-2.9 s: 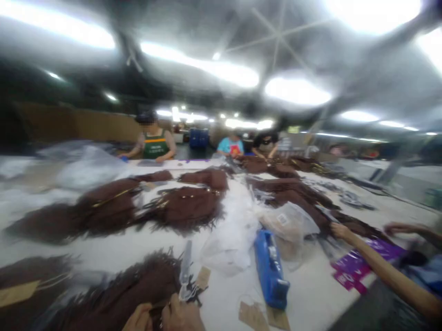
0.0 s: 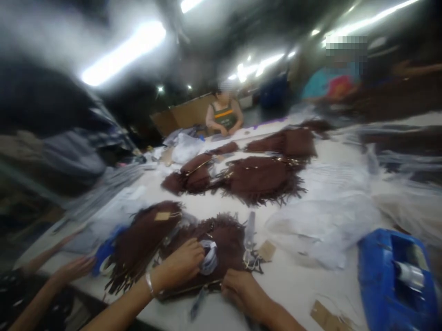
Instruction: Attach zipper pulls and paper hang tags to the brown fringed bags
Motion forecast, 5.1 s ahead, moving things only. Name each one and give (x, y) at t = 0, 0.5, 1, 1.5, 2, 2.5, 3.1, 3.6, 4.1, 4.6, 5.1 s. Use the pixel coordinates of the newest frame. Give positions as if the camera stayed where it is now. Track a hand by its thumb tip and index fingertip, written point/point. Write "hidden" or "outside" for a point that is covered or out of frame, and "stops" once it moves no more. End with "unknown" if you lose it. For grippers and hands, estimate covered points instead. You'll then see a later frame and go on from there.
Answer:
brown fringed bag: (207, 256) (193, 258) (193, 258) (193, 258) (193, 258) (191, 257) (188, 257) (188, 257) (187, 259) stops
coiled plastic-wrapped strap with metal clasps: (208, 257) (197, 256) (187, 270) (183, 272) (184, 272) (183, 275) (183, 275) (185, 273) (187, 273) (195, 272) (221, 321)
left hand: (199, 267)/(205, 266) (209, 259)/(203, 246) (195, 281)/(202, 270) (199, 279)/(206, 274) (205, 263)/(206, 268) (210, 266)/(213, 271) (211, 270)/(214, 276) (213, 272)/(217, 278) (214, 270)/(217, 278) (199, 292)/(198, 255) (210, 327)/(207, 283)
right hand: (225, 290)/(223, 297) (217, 269)/(218, 274) (216, 274)/(215, 279) (215, 272)/(215, 275) (213, 271)/(214, 276) (219, 271)/(221, 269) (213, 272)/(217, 275) (214, 275)/(222, 276) (210, 273)/(220, 275) (230, 276)/(234, 278) (226, 295)/(227, 285)

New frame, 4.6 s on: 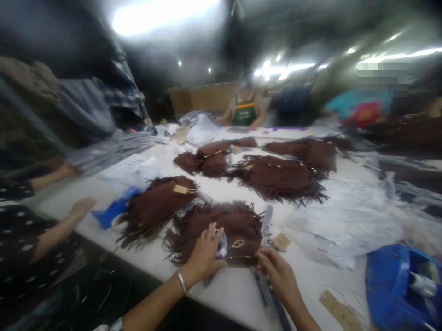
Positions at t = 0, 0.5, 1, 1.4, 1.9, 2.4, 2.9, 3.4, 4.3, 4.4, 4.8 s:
coiled plastic-wrapped strap with metal clasps: (218, 244) (251, 288) (262, 301) (251, 278) (254, 285) (248, 290) (242, 258) (235, 259) hidden hidden hidden
left hand: (221, 262)/(223, 230) (242, 290)/(237, 255) (233, 246)/(231, 249) (226, 249)/(228, 247) (222, 254)/(224, 248) (222, 240)/(224, 241) (222, 239)/(227, 238) (228, 237)/(230, 237) (230, 244)/(231, 245) (232, 245)/(232, 247) (233, 237)/(235, 232)
right hand: (260, 253)/(259, 256) (258, 268)/(251, 261) (260, 271)/(254, 272) (251, 252)/(250, 266) (252, 261)/(248, 267) (244, 262)/(241, 271) (255, 244)/(250, 248) (249, 244)/(249, 242) (239, 251)/(241, 241) (239, 251)/(242, 240) (231, 246)/(239, 239)

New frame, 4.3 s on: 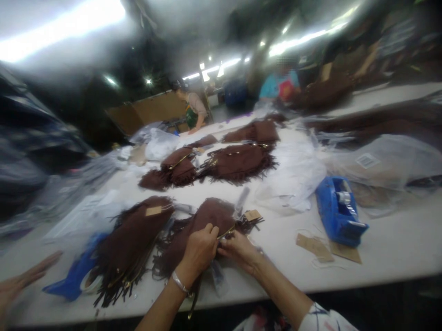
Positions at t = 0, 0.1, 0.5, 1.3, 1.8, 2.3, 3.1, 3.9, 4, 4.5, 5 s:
brown fringed bag: (200, 234) (201, 232) (201, 231) (202, 234) (197, 234) (196, 233) (195, 243) (193, 245) stops
left hand: (214, 239)/(216, 240) (216, 239)/(217, 240) (216, 232)/(217, 226) (201, 261)/(201, 238) (191, 261)/(201, 245) (187, 257)/(199, 237) (194, 263)/(201, 238) (191, 264)/(200, 242) (191, 263)/(199, 242) (183, 268)/(193, 246) (196, 264)/(197, 244)
right hand: (223, 241)/(224, 231) (223, 241)/(225, 230) (216, 241)/(223, 230) (213, 235)/(212, 234) (212, 229)/(214, 228) (208, 229)/(210, 230) (216, 251)/(217, 243) (207, 267)/(205, 264) (211, 266)/(209, 261) (227, 238)/(228, 239) (229, 248)/(232, 250)

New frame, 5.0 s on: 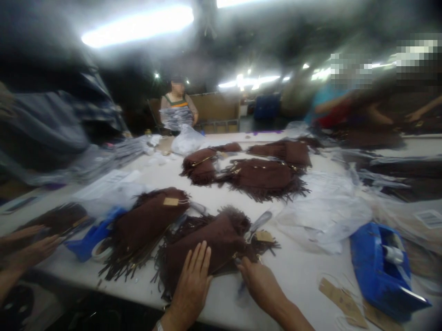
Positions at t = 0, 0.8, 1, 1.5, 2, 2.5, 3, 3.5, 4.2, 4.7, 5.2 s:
left hand: (205, 271)/(211, 250) (221, 264)/(229, 246) (221, 264)/(228, 245) (222, 263)/(227, 245) (229, 245)/(234, 235) (224, 242)/(227, 232) (228, 245)/(234, 235) (232, 247)/(236, 239) (232, 247)/(236, 239) (232, 247)/(235, 238) (226, 268)/(226, 247)
right hand: (242, 266)/(244, 269) (229, 275)/(226, 272) (233, 272)/(230, 270) (247, 254)/(245, 253) (246, 262)/(246, 255) (237, 260)/(233, 258) (235, 259)/(234, 260) (245, 272)/(246, 265) (249, 271)/(247, 262) (240, 264)/(241, 256) (251, 268)/(248, 261)

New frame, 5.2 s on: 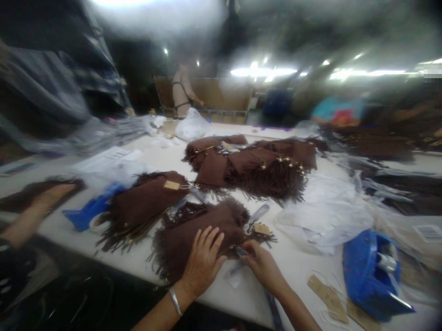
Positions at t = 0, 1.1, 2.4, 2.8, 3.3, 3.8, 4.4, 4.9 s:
left hand: (222, 254)/(225, 235) (202, 277)/(206, 271) (220, 260)/(220, 265) (221, 255)/(221, 264) (223, 256)/(224, 265) (223, 254)/(219, 259) (220, 256)/(220, 265) (221, 253)/(221, 265)
right hand: (246, 258)/(244, 251) (221, 262)/(224, 269) (233, 266)/(232, 266) (232, 262)/(232, 270) (229, 263)/(228, 269) (231, 257)/(227, 261) (229, 260)/(224, 262) (230, 261)/(222, 257)

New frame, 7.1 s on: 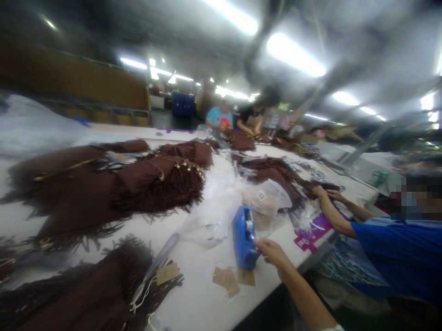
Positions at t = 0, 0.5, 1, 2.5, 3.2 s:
right hand: (253, 239)/(256, 249) (256, 257)/(260, 267) (188, 308)/(191, 308) outside outside

